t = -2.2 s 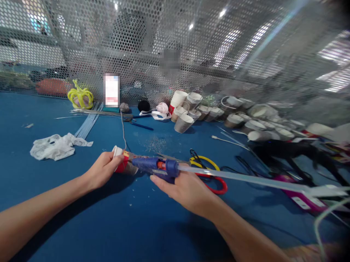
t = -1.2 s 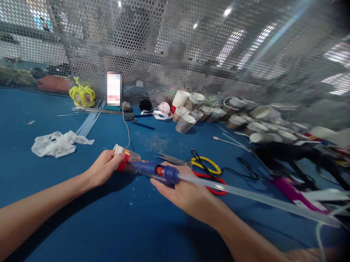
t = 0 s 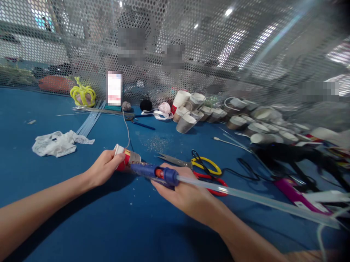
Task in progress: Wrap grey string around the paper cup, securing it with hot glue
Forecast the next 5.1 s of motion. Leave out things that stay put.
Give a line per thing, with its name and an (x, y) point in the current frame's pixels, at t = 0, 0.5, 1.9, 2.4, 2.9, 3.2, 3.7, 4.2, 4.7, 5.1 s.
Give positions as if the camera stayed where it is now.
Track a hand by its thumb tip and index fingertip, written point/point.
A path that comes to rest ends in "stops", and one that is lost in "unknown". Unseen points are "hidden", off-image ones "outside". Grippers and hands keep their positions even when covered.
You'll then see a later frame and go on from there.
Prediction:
blue hot glue gun: (155, 173) (159, 164) (159, 167) (159, 168) (159, 158) (160, 159) (159, 166) (156, 170) (158, 158) (156, 156)
left hand: (126, 154)/(128, 166) (125, 156)/(126, 167) (125, 157)/(127, 168) (125, 156)/(126, 168) (123, 158)/(119, 170) (124, 158)/(120, 171) (125, 157)/(125, 170) (126, 157)/(128, 168) (124, 158)/(121, 170) (124, 158)/(120, 170)
right hand: (156, 178)/(164, 184) (158, 172)/(160, 173) (157, 175)/(162, 179) (157, 176)/(162, 181) (158, 168)/(165, 180) (158, 170)/(165, 182) (158, 175)/(161, 178) (157, 177)/(160, 183) (157, 168)/(165, 181) (156, 165)/(160, 176)

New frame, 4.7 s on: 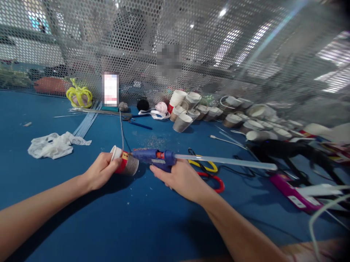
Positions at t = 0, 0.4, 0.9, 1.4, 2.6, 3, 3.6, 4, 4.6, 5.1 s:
red and white paper cup partly wrapped in string: (125, 162) (124, 162) (124, 162) (125, 162) (131, 173) (132, 177) (131, 178) stops
blue hot glue gun: (155, 157) (153, 155) (158, 136) (153, 133) (159, 137) stops
grey string: (122, 132) (122, 132) (122, 132) (122, 132) (141, 132) (139, 137) (135, 140) (135, 141) stops
left hand: (121, 158)/(118, 170) (121, 158)/(118, 170) (121, 158)/(122, 170) (121, 160)/(120, 171) (125, 162)/(126, 175) (124, 168)/(118, 183) (121, 170)/(115, 188) (118, 172)/(112, 190) (120, 177)/(110, 194) (119, 178)/(109, 196)
right hand: (154, 167)/(161, 180) (152, 164)/(156, 175) (157, 144)/(157, 144) (155, 133)/(156, 135) (142, 140)/(142, 146) (141, 142)/(141, 149) (135, 149)/(137, 156) (134, 152)/(136, 158) (133, 155)/(135, 161) (132, 157)/(136, 163)

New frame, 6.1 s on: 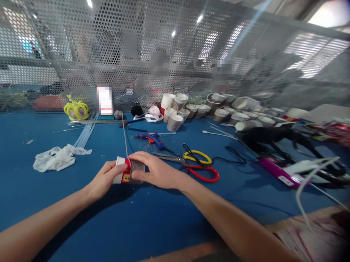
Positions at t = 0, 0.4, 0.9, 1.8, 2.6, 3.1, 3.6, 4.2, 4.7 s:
red and white paper cup partly wrapped in string: (129, 171) (130, 175) (128, 172) (125, 166) stops
blue hot glue gun: (152, 138) (152, 138) (152, 137) (153, 157) (151, 167) (151, 171) (153, 165) (151, 160) (151, 161)
left hand: (128, 164)/(130, 171) (129, 165)/(128, 178) (128, 164)/(129, 176) (122, 156)/(126, 170) (123, 156)/(131, 166) (122, 155)/(131, 166) (122, 156)/(131, 166) (122, 159)/(125, 172) (121, 159)/(125, 172)
right hand: (131, 176)/(127, 159) (140, 152)/(126, 160) (153, 138)/(153, 135) (152, 166)/(156, 174) (152, 173)/(160, 178) (153, 176)/(160, 181) (152, 171)/(155, 174) (151, 168)/(159, 175) (152, 168)/(159, 175)

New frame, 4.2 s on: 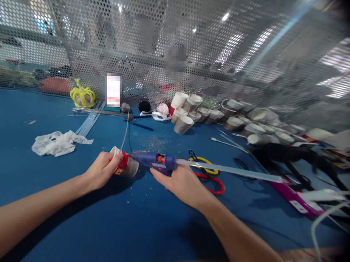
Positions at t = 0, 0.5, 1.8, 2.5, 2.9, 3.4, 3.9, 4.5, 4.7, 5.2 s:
red and white paper cup partly wrapped in string: (125, 164) (125, 164) (123, 162) (124, 164) (124, 164) (126, 164) (126, 165) (128, 170) (130, 175) (128, 173)
blue hot glue gun: (155, 161) (155, 162) (153, 171) (156, 163) (157, 159) (164, 143) (159, 135) (159, 142) stops
grey string: (126, 132) (126, 132) (126, 132) (126, 132) (126, 132) (126, 132) (126, 132) (128, 135) (128, 138) (146, 135)
left hand: (123, 155)/(125, 168) (123, 155)/(124, 169) (124, 152)/(129, 165) (122, 153)/(124, 165) (122, 154)/(118, 170) (124, 158)/(119, 173) (124, 162)/(117, 176) (126, 166)/(118, 182) (129, 172)/(119, 189) (128, 156)/(124, 171)
right hand: (154, 170)/(161, 179) (155, 170)/(161, 179) (156, 180)/(162, 185) (157, 171)/(161, 176) (156, 168)/(160, 177) (159, 152)/(162, 154) (155, 136)/(158, 145) (129, 148)/(130, 156) (125, 154)/(126, 154) (147, 138)/(147, 145)

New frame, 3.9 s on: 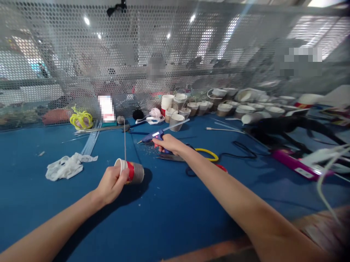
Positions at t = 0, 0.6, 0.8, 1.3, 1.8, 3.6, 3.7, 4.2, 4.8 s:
red and white paper cup partly wrapped in string: (130, 172) (133, 175) (135, 180) (134, 179) (136, 181) hidden (125, 167) (124, 165) (129, 172)
grey string: (125, 143) (126, 145) (125, 147) (139, 140) (138, 144) (130, 143) stops
left hand: (127, 169)/(124, 184) (129, 172)/(126, 189) (133, 177)/(127, 194) (129, 163)/(130, 178) (131, 168)/(128, 183) unknown
right hand: (152, 141)/(157, 148) (129, 155)/(132, 163) (126, 162)/(127, 161) (142, 143)/(143, 149) (141, 143)/(142, 148) (135, 153)/(134, 154) (130, 163)/(131, 153) (131, 178)/(127, 155) (134, 183)/(131, 162)

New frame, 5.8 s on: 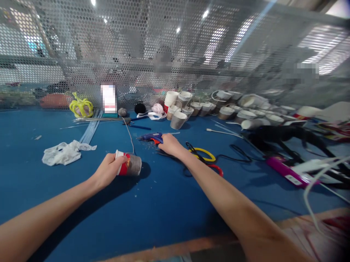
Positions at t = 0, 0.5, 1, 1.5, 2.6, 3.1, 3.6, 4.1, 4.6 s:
blue hot glue gun: (155, 139) (158, 142) (153, 156) (152, 160) (152, 165) (151, 167) (150, 168) (152, 166) (152, 160)
right hand: (160, 145)/(160, 143) (156, 152)/(157, 154) (152, 165)/(159, 176) (151, 167)/(155, 171) (151, 170)/(158, 174) (153, 172)/(159, 176) (154, 173)/(159, 177) (154, 173)/(158, 176) (154, 167)/(156, 169)

